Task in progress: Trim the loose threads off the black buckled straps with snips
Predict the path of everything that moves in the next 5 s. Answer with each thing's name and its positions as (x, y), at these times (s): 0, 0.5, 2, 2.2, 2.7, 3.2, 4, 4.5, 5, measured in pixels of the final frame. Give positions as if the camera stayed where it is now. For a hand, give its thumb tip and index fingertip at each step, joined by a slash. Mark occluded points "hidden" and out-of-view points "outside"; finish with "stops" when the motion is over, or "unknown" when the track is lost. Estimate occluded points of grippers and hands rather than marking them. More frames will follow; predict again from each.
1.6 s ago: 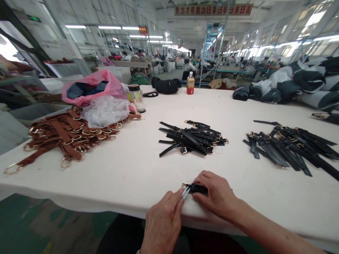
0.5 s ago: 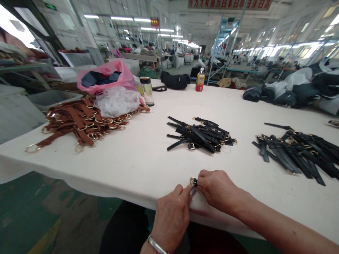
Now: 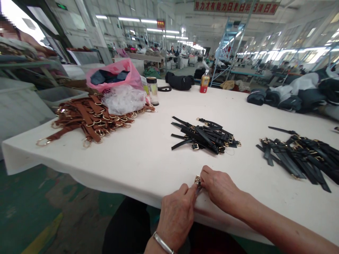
pink-handled thread snips: (197, 190) (197, 191) (195, 178) (196, 178) (189, 185) (195, 185) (194, 184) (193, 184) (200, 191)
black strap with gold buckle: (200, 181) (208, 182) (214, 186) (213, 184) (208, 184) (211, 184) (217, 185) (213, 183) (210, 181)
left hand: (192, 195)/(199, 184) (194, 193)/(200, 183) (194, 184)/(199, 183) (195, 183)/(200, 183) (190, 188)/(196, 181) (192, 187)/(198, 187) (191, 189)/(198, 182) (192, 188)/(197, 179) (198, 195)/(203, 186)
right hand: (209, 184)/(203, 186) (206, 186)/(205, 183) (207, 185)/(205, 186) (207, 184)/(207, 187) (205, 178)/(205, 182) (204, 179)/(205, 184) (222, 200)/(215, 191) (209, 184)/(208, 188) (210, 176)/(210, 182)

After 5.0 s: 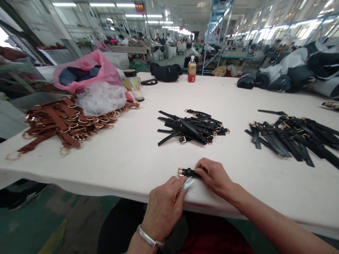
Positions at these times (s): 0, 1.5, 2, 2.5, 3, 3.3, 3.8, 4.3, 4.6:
pink-handled thread snips: (186, 185) (173, 170) (170, 168) (172, 168) (173, 167) (174, 168) (174, 170) (177, 172) (173, 174)
black strap with gold buckle: (197, 174) (258, 144) hidden hidden hidden hidden hidden hidden hidden
black strap with gold buckle: hidden hidden (230, 137) (246, 138) (246, 138) (246, 138) (228, 142) (224, 182) (210, 182)
left hand: (183, 189)/(190, 180) (177, 171)/(177, 167) (176, 171)/(176, 166) unknown
right hand: (197, 168)/(197, 174) (256, 149)/(257, 143) (223, 142)/(225, 138) (217, 148)/(216, 152) (216, 168)/(215, 171) (208, 197)/(206, 200) (229, 152)/(227, 148) (206, 193)/(203, 181) (209, 187)/(200, 171)

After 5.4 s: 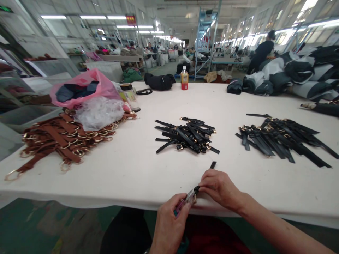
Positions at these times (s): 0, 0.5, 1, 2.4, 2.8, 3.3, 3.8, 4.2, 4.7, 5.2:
pink-handled thread snips: (185, 201) (194, 204) (202, 201) (190, 200) (186, 196) (175, 186) (173, 180) (174, 181) (173, 186) (177, 196)
black strap with gold buckle: (201, 183) (207, 180) (212, 176) (207, 179) (205, 179) (209, 183) (196, 176) (189, 177) (179, 186) (179, 185)
left hand: (190, 201)/(192, 198) (193, 207)/(198, 202) (197, 202)/(202, 203) (195, 202)/(192, 200) (195, 196)/(190, 200) (187, 188)/(183, 190) (178, 183)/(177, 186) (176, 183)/(177, 186) (176, 185)/(177, 187) (176, 200)/(180, 190)
right hand: (200, 189)/(199, 191) (208, 191)/(207, 196) (208, 190)/(208, 195) (207, 196)/(198, 189) (199, 190)/(194, 186) (192, 198)/(188, 190) (193, 187)/(189, 182) (188, 186)/(187, 188) (186, 183)/(188, 186) (185, 182)/(187, 186)

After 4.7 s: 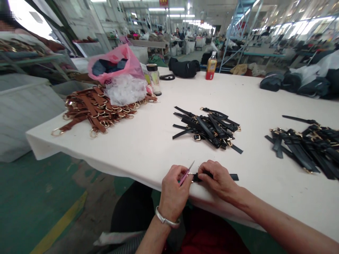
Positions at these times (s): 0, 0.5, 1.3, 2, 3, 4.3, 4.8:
pink-handled thread snips: (186, 174) (189, 186) (190, 184) (190, 184) (189, 184) (189, 184) (195, 186)
left hand: (190, 174)/(190, 176) (187, 189)/(193, 180) (186, 188)/(192, 186) (187, 187)/(191, 185) (188, 187)/(192, 182) (187, 187)/(191, 181) (193, 193)/(196, 184)
right hand: (199, 174)/(201, 179) (199, 173)/(201, 178) (198, 175)/(200, 179) (197, 175)/(200, 180) (206, 182)/(203, 179) (207, 175)/(203, 177) (207, 176)/(202, 176)

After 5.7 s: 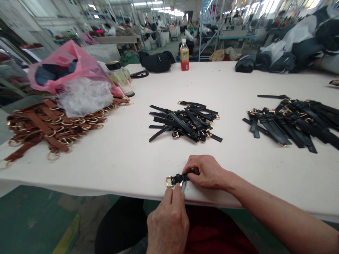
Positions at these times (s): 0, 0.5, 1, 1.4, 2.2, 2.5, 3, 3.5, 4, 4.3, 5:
pink-handled thread snips: (183, 188) (182, 190) (181, 188) (182, 186) (163, 187) (163, 188) (162, 189) (156, 197) (161, 188) (172, 182) (178, 178)
black strap with gold buckle: (188, 176) (188, 176) (187, 176) (186, 177) (190, 177) (227, 147) hidden hidden hidden hidden hidden
black strap with gold buckle: hidden hidden hidden hidden hidden hidden (193, 138) (183, 147) (197, 174) (191, 170) (187, 172)
left hand: (178, 199)/(181, 187) (180, 199)/(180, 188) (179, 197)/(180, 189) (173, 199)/(181, 194) (167, 186)/(166, 175) (165, 188)/(165, 179) (166, 189)/(164, 178) (162, 197)/(159, 185) (165, 188)/(163, 176) (170, 185)/(174, 174) (175, 182)/(178, 171)
right hand: (192, 175)/(183, 176) (185, 179)/(184, 181) (184, 178)/(185, 180) (184, 176)/(186, 179) (195, 185)/(190, 177) (232, 153)/(230, 148) (195, 140)/(194, 136) (194, 149)/(191, 153) (209, 179)/(201, 173) (188, 173)/(182, 169) (184, 164)/(185, 167)

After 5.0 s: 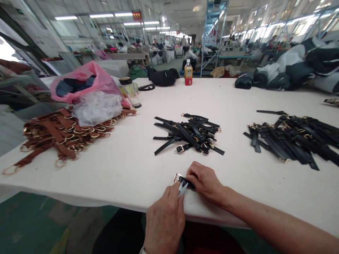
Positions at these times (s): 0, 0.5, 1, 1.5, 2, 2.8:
pink-handled thread snips: (181, 190) (185, 187) (184, 187) (187, 188) (188, 187) (188, 191)
left hand: (178, 195)/(182, 183) (178, 196)/(186, 189) (180, 194)/(185, 189) (183, 192)/(189, 191) stops
right hand: (188, 176)/(189, 180) (187, 176)/(189, 181) (196, 179)/(196, 180) (194, 176)/(196, 180) (192, 178)/(194, 182) (191, 178)/(193, 183)

